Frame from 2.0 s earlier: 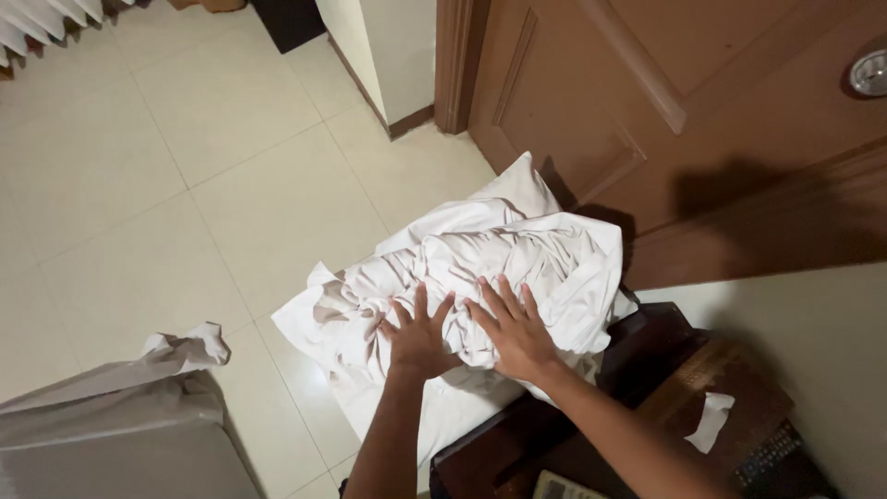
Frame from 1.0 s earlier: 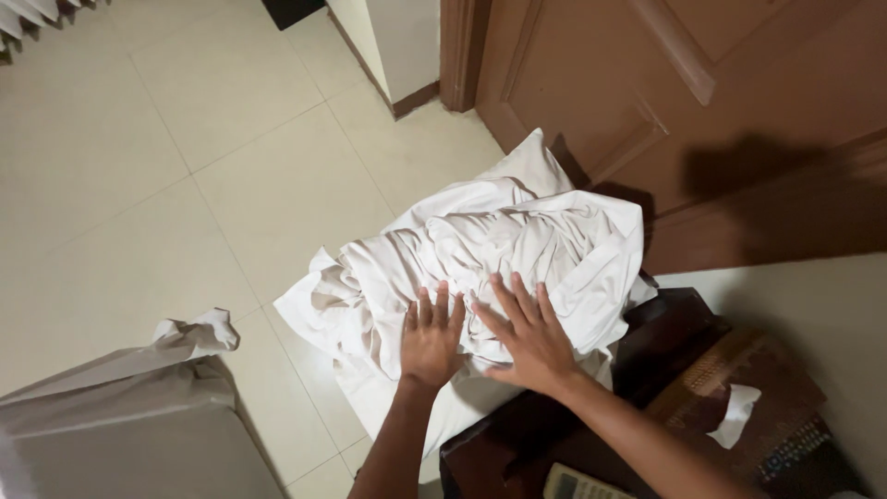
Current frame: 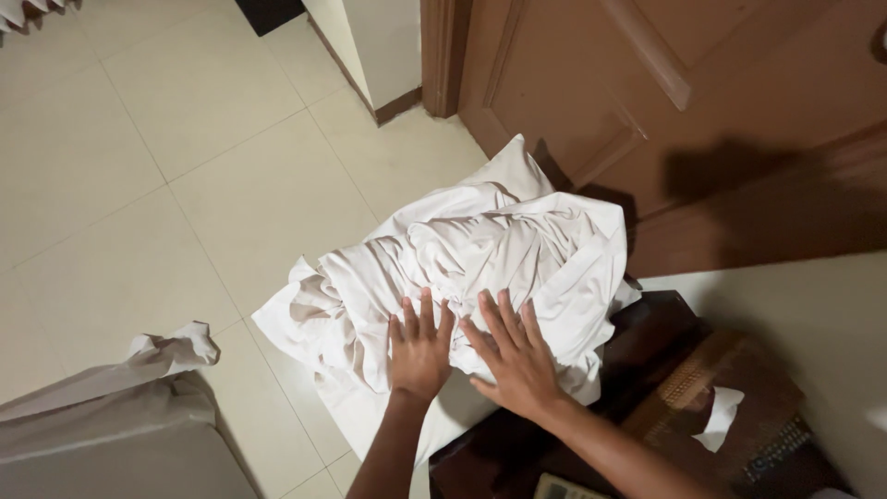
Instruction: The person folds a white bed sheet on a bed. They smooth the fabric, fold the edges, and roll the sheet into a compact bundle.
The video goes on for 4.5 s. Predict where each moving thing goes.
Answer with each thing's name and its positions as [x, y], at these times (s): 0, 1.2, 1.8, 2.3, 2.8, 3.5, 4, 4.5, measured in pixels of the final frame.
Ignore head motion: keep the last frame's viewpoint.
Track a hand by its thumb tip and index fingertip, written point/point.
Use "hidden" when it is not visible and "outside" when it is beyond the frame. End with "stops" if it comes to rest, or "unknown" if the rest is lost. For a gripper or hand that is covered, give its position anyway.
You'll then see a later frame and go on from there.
white bed sheet: [455, 274] [497, 323] [329, 243] [89, 164] outside outside outside outside
left hand: [442, 336]/[442, 302] [478, 344]/[480, 297] [333, 282]/[321, 228] [138, 230]/[82, 165] outside outside outside outside
right hand: [474, 379]/[463, 318] [532, 333]/[513, 297] [382, 260]/[353, 223] [214, 160]/[108, 137] outside outside outside outside

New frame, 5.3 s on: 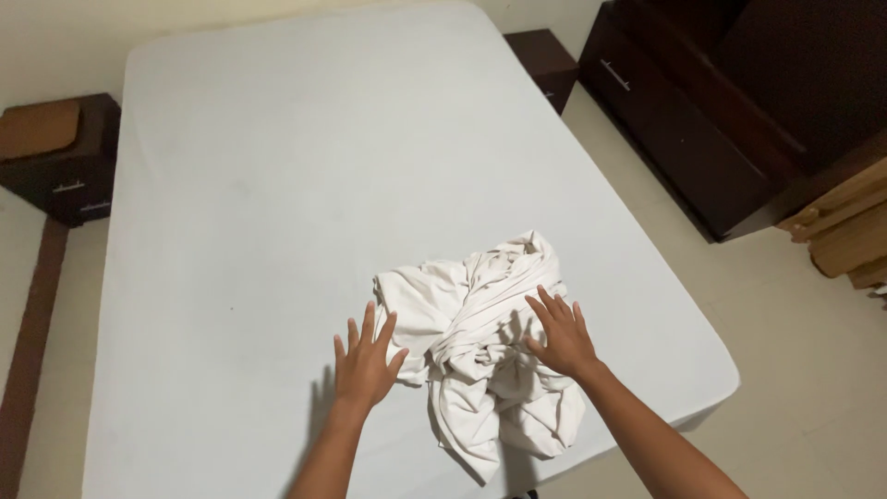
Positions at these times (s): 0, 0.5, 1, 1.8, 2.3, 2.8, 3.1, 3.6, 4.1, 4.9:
white bed sheet: [478, 344] [478, 344] [478, 344] [478, 344] [478, 344] [478, 344] [478, 344] [475, 356] [490, 405] [503, 458]
left hand: [405, 352]/[391, 313] [407, 364]/[392, 325] [431, 384]/[415, 344] [469, 471]/[452, 427] [486, 498]/[465, 438] [479, 469]/[468, 428] [478, 472]/[475, 436] outside/[529, 478] outside/[541, 476] outside
right hand: [527, 341]/[528, 297] [563, 356]/[566, 314] [591, 365]/[592, 323] [561, 433]/[547, 389] [515, 467]/[502, 418] [510, 444]/[503, 405] [518, 448]/[507, 411] [553, 478]/[516, 438] outside/[580, 488] outside/[607, 482]

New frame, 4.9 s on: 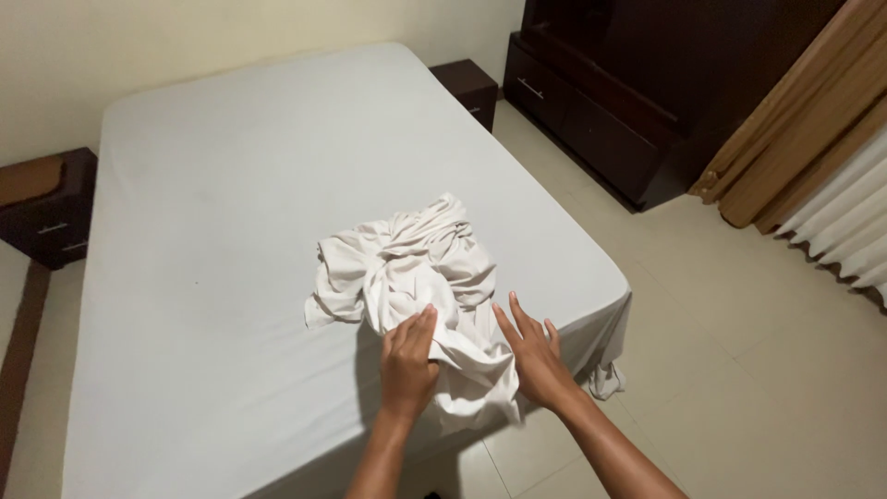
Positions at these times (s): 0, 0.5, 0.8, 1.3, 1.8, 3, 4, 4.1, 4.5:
white bed sheet: [413, 291] [400, 283] [393, 280] [387, 283] [399, 272] [402, 279] [380, 303] [371, 307] [363, 318]
left hand: [420, 357]/[431, 310] [431, 365]/[444, 329] [377, 339]/[390, 314] [375, 358]/[392, 330] [390, 344]/[385, 312] [420, 357]/[424, 324] [264, 395]/[278, 361] [234, 410]/[248, 373] [154, 467]/[164, 427]
right hand: [533, 363]/[495, 307] [467, 370]/[451, 320] [461, 380]/[434, 331] [392, 386]/[405, 323] [447, 352]/[440, 311] [454, 363]/[438, 322] [330, 387]/[285, 352] [302, 397]/[254, 363] [233, 439]/[172, 415]

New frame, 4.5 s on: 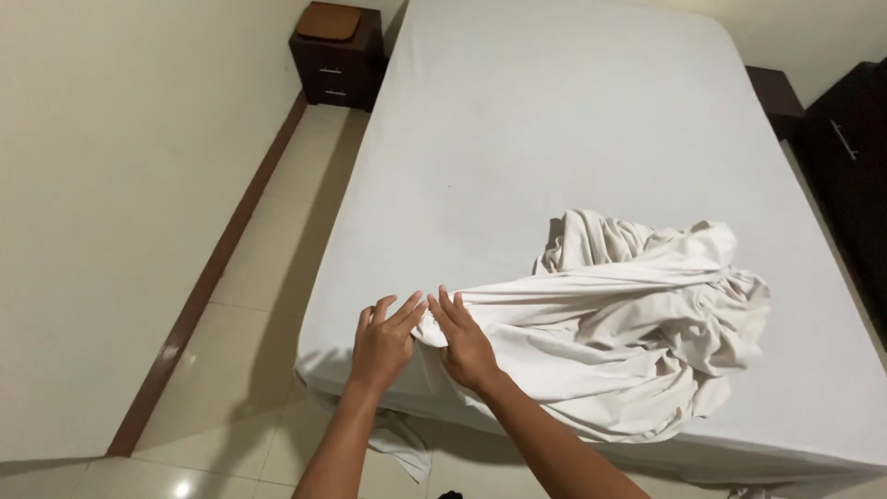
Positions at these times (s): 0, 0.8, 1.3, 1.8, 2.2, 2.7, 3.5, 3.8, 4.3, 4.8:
white bed sheet: [624, 319] [573, 304] stops
left hand: [401, 329]/[423, 303] [474, 337]/[484, 317] [607, 359]/[621, 346] [638, 372]/[650, 359] [634, 362]/[644, 351] [621, 337]/[630, 327] [599, 286]/[608, 270] [607, 283]/[614, 267] [640, 280]/[639, 259] [652, 268]/[644, 247]
right hand: [457, 345]/[430, 296] [521, 365]/[536, 315] [669, 402]/[698, 360] [703, 411]/[731, 368] [707, 396]/[732, 355] [702, 378]/[721, 340] [699, 349]/[717, 317] [720, 345]/[737, 313] [757, 310]/[760, 277] [750, 258]/[744, 226]

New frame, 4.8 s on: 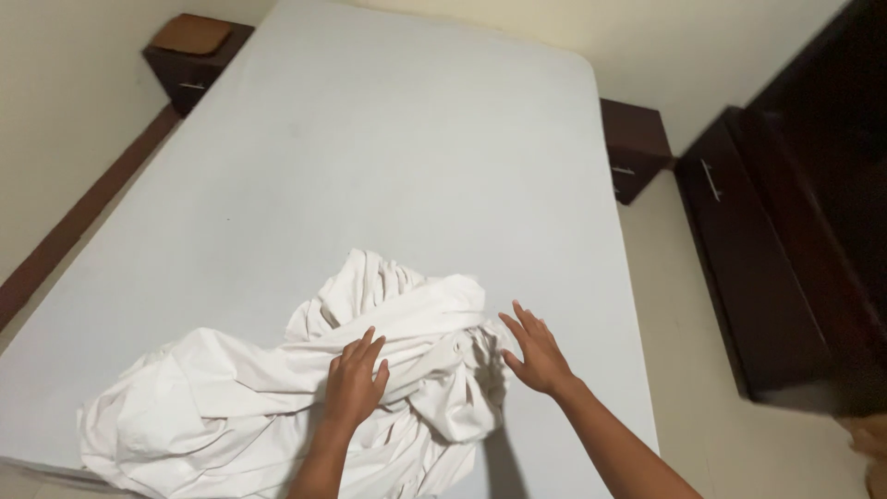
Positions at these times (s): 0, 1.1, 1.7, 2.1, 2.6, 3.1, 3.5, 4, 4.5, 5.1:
white bed sheet: [326, 381] [326, 381] [326, 381] [355, 339] [357, 339] [342, 353] [341, 369] [343, 369] [335, 370] [331, 369]
left hand: [386, 364]/[382, 339] [407, 358]/[391, 338] [474, 309]/[449, 284] [467, 287]/[453, 257] [472, 291]/[465, 271] [461, 330]/[454, 305] [441, 347]/[419, 315] [411, 379]/[383, 340] [397, 410]/[346, 358] [375, 389]/[345, 358]
right hand: [503, 353]/[502, 315] [491, 292]/[475, 262] [474, 284]/[454, 248] [474, 282]/[457, 258] [482, 291]/[466, 261] [445, 303]/[460, 251] [433, 324]/[444, 267] [433, 350]/[399, 319] [397, 408]/[378, 337] [389, 387]/[368, 342]

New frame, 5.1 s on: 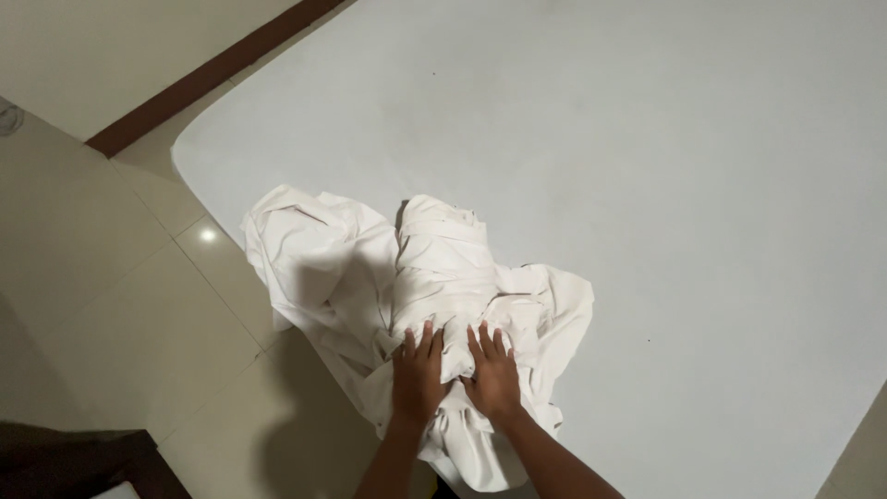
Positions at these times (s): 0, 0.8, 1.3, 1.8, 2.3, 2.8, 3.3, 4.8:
white bed sheet: [423, 319] [464, 322] [505, 321] [507, 324] [496, 338] [459, 324] [455, 324] [439, 309]
left hand: [448, 376]/[438, 329] [571, 352]/[563, 306] [600, 360]/[608, 330] [590, 398]/[608, 357] [593, 395]/[604, 334] [518, 386]/[534, 344] [496, 382]/[482, 327] [465, 343]/[451, 305]
right hand: [462, 382]/[469, 327] [608, 359]/[601, 308] [634, 384]/[654, 329] [663, 364]/[680, 321] [611, 376]/[605, 324] [578, 357]/[570, 304] [524, 354]/[510, 318] [488, 352]/[520, 296]

